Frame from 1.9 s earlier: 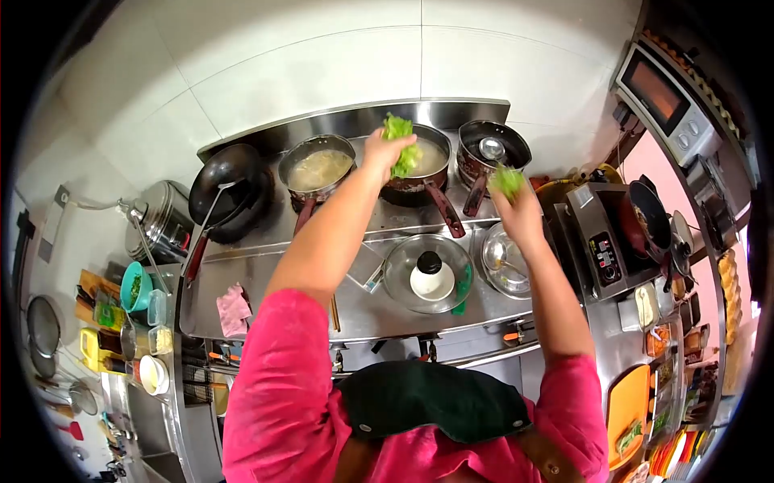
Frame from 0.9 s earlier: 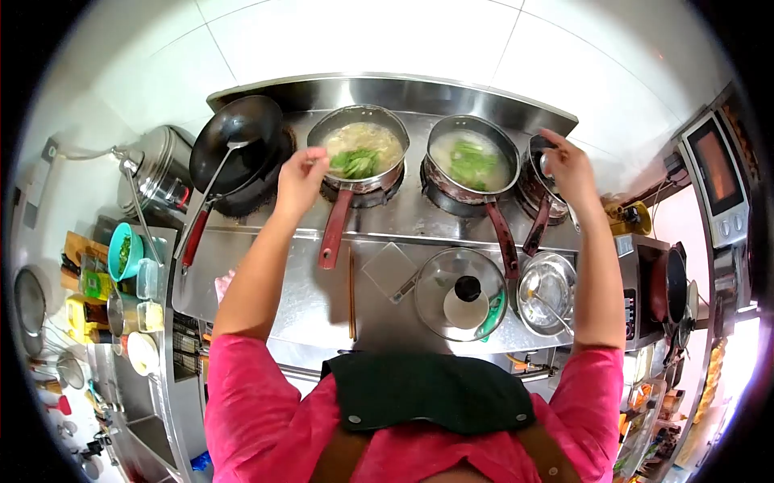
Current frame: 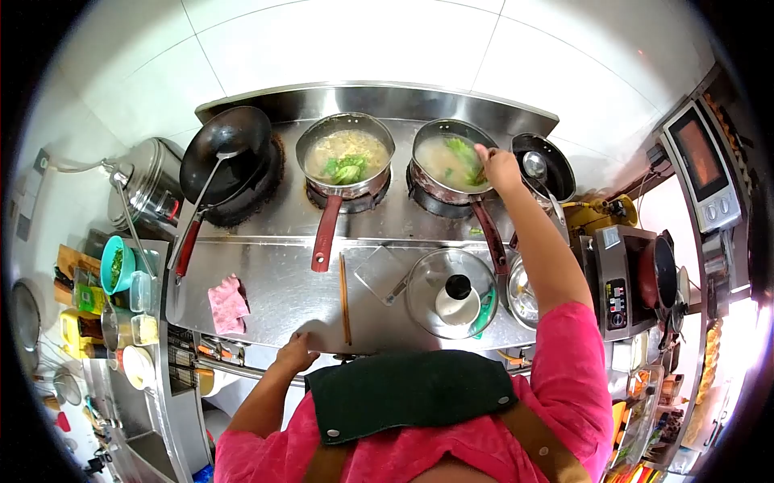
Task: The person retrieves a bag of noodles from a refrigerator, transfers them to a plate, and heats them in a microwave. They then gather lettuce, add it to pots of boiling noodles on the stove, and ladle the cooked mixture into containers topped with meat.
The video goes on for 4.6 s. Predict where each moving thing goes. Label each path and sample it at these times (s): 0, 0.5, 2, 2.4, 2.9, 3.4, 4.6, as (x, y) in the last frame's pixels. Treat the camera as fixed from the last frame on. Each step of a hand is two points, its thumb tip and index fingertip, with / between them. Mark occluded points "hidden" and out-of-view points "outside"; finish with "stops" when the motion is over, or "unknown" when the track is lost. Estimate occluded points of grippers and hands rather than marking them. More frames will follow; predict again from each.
pair of wooden chopsticks: hidden hidden hidden (530, 314) (502, 314) (494, 321) hidden
long-handled steel ladle: (553, 314) (553, 314) (553, 314) (553, 314) (553, 314) (553, 314) (640, 445)
left hand: (318, 356)/(307, 334) (321, 359)/(312, 336) (321, 343)/(318, 324) (320, 346)/(318, 338) (341, 358)/(342, 346) (338, 362)/(339, 355) (645, 326)/(636, 319)
right hand: (475, 150)/(487, 161) (473, 165)/(478, 162) (497, 169)/(495, 171) (569, 331)/(558, 332) (496, 343)/(497, 336) (515, 346)/(523, 332) (616, 482)/(617, 472)

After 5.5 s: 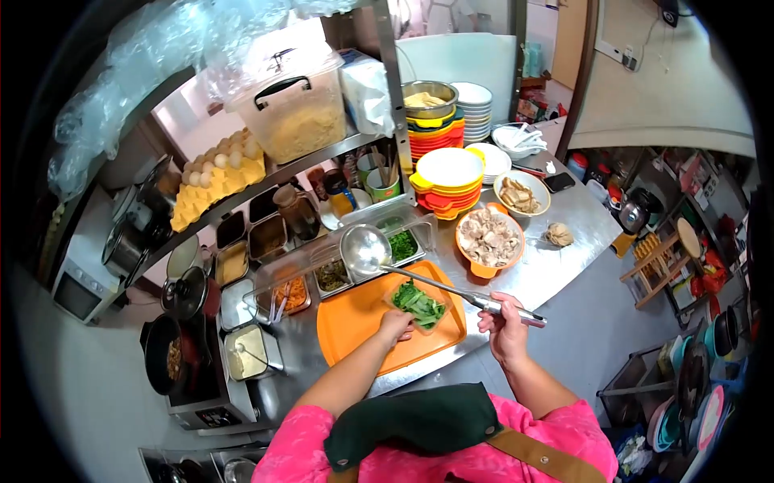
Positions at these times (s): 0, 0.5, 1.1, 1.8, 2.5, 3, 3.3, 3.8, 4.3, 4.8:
long-handled steel ladle: (438, 285) (285, 272) (158, 351) (159, 348) (181, 353) (140, 339) (128, 384) (152, 345) (167, 361) (162, 348)
clear rectangular plastic food container: (417, 304) (290, 360) (183, 443) (180, 432) (163, 429) (147, 408) (143, 398) (154, 414) (171, 433) (162, 425)
braised meat chunks with beans: (174, 357) (174, 357) (174, 357) (174, 367) (188, 378) (144, 369) (153, 387) (179, 403) (204, 429) (194, 419)
left hand: (412, 316)/(411, 318) (277, 371)/(282, 370) (185, 456)/(184, 447) (178, 446)/(184, 437) (166, 444)/(168, 436) (146, 420)/(150, 418) (141, 413)/(144, 404) (156, 431)/(158, 421) (172, 448)/(175, 435) (162, 440)/(164, 433)
right hand: (506, 301)/(493, 294) (403, 294)/(389, 273) (174, 357)/(164, 356) (170, 349)/(162, 347) (172, 319)/(178, 325) (133, 301)/(140, 305) (146, 385)/(141, 371) (160, 337)/(155, 335) (157, 337)/(162, 337) (153, 311)/(160, 317)

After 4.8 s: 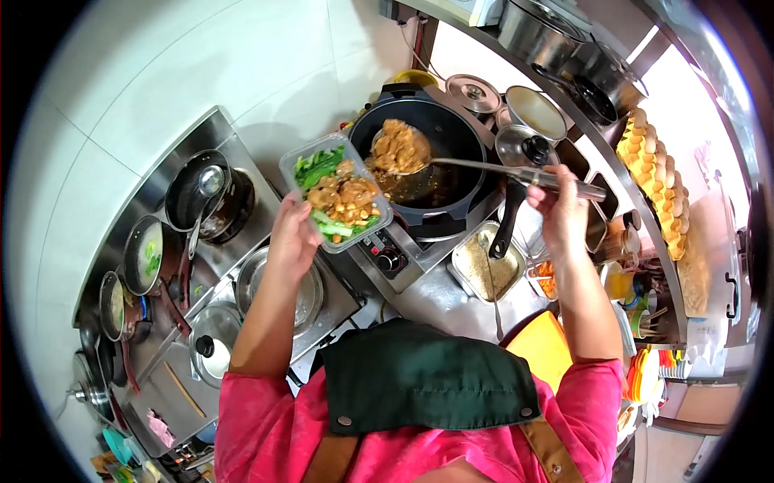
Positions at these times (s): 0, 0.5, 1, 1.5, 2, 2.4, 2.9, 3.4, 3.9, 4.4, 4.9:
long-handled steel ladle: (486, 167) (537, 179) (534, 196) (494, 168) (483, 190) (498, 167) (536, 146) (532, 187) (550, 166) (537, 132) (473, 167)
clear rectangular plastic food container: (335, 193) (412, 170) (418, 164) (322, 193) (335, 205) (323, 189) (402, 163) (387, 149) (380, 138) (343, 149) (309, 185)
braised meat chunks with beans: (343, 198) (419, 169) (417, 159) (323, 190) (336, 202) (325, 183) (402, 150) (389, 139) (379, 129) (337, 146) (305, 193)
left hand: (306, 202)/(312, 189) (380, 172)/(384, 159) (385, 163)/(392, 147) (296, 202)/(305, 187) (312, 215)/(325, 199) (300, 203)/(303, 184) (385, 173)/(368, 159) (371, 151)/(362, 149) (356, 138)/(362, 136) (311, 159)/(318, 148) (282, 197)/(290, 185)
right hand: (565, 168)/(548, 172) (627, 210)/(611, 201) (576, 304)/(586, 274) (505, 192)/(514, 180) (547, 176)/(536, 182) (585, 163)/(568, 167) (616, 174)/(602, 161) (587, 256)/(595, 228) (620, 278)/(628, 238) (600, 208)/(602, 189) (503, 179)/(509, 167)

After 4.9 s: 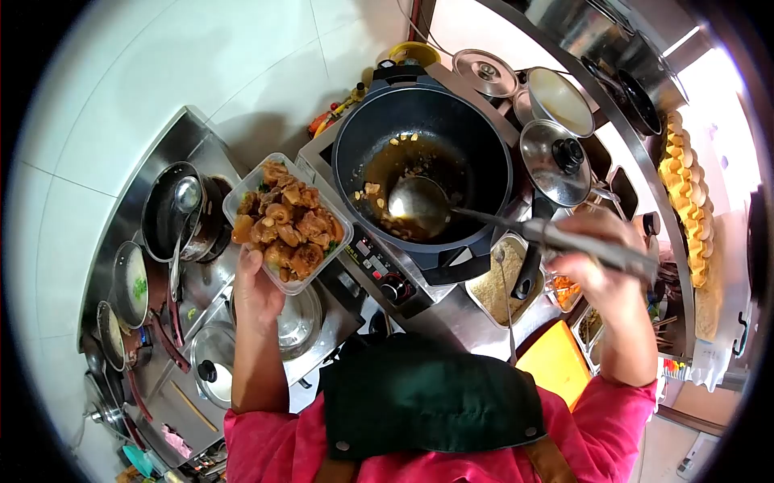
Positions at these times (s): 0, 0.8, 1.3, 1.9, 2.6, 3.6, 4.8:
long-handled steel ladle: (514, 226) (480, 206) (554, 219) (588, 264) (500, 236) (480, 199) (606, 285)
clear rectangular plastic food container: (288, 223) (320, 260) (320, 264) (355, 276) (297, 270) (302, 281) (339, 254)
braised meat chunks with beans: (287, 222) (318, 256) (320, 262) (353, 274) (296, 269) (299, 278) (335, 254)
left hand: (254, 252)/(266, 220) (289, 288)/(297, 247) (287, 297)/(290, 246) (309, 307)/(324, 250) (268, 301)/(271, 258) (270, 309)/(275, 266) (292, 281)/(310, 234)
right hand: (555, 255)/(562, 228) (545, 200)/(537, 191) (685, 244)/(662, 229) (680, 321)/(680, 290) (559, 245)/(557, 228) (540, 135)/(530, 151) (689, 342)/(684, 319)

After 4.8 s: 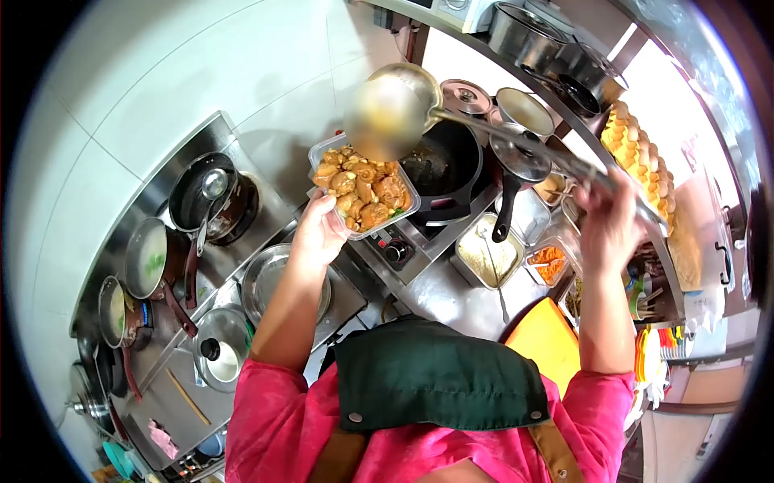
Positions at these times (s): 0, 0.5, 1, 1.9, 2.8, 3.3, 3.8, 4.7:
long-handled steel ladle: (520, 140) (511, 172) (504, 193) stops
clear rectangular plastic food container: (363, 186) (466, 245) (574, 371) (556, 375) stops
braised meat chunks with beans: (360, 186) (464, 243) (575, 370) (556, 375) stops
left hand: (330, 198)/(341, 177) (439, 257)/(449, 215) (567, 369)/(571, 358) unknown
right hand: (617, 185)/(608, 177) (538, 206)/(526, 203) (574, 406)/(583, 387) (579, 411)/(586, 405) (552, 414)/(549, 415) (546, 416)/(548, 410) (552, 411)/(554, 406) (547, 407)/(546, 404)

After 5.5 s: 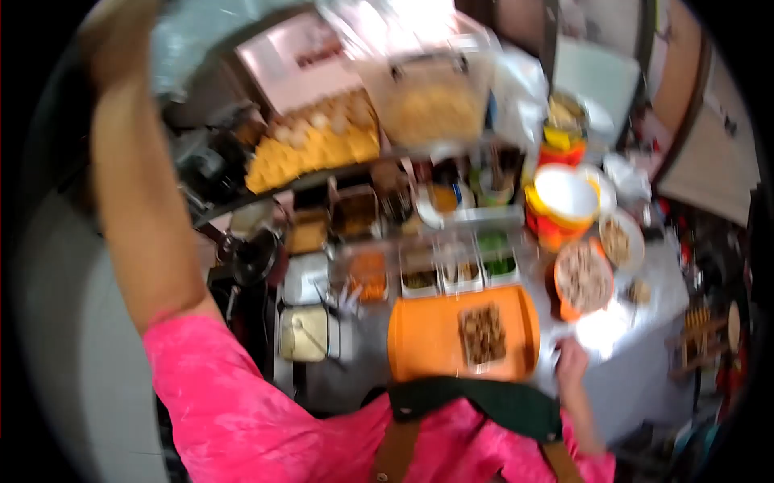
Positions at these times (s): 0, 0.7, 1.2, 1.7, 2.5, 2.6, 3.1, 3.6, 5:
clear rectangular plastic food container: (483, 334) (483, 334) (484, 335) (482, 335) (489, 335) (490, 336) (493, 335) (494, 340) (670, 302)
braised meat chunks with beans: (483, 334) (483, 334) (485, 334) (483, 335) (489, 335) (490, 336) (486, 332) (494, 340) (671, 301)
clear rectangular plastic lid: hidden (489, 340) (485, 334) (483, 334) (490, 334) (491, 335) (493, 334) (495, 339) (671, 301)
right hand: (567, 340)/(558, 347) (531, 343)/(525, 336) (492, 344)/(516, 328) (490, 342)/(513, 325) (484, 365)/(518, 329) (483, 365)/(519, 329) (480, 352)/(509, 319) (488, 373)/(527, 337) (673, 321)/(671, 320)

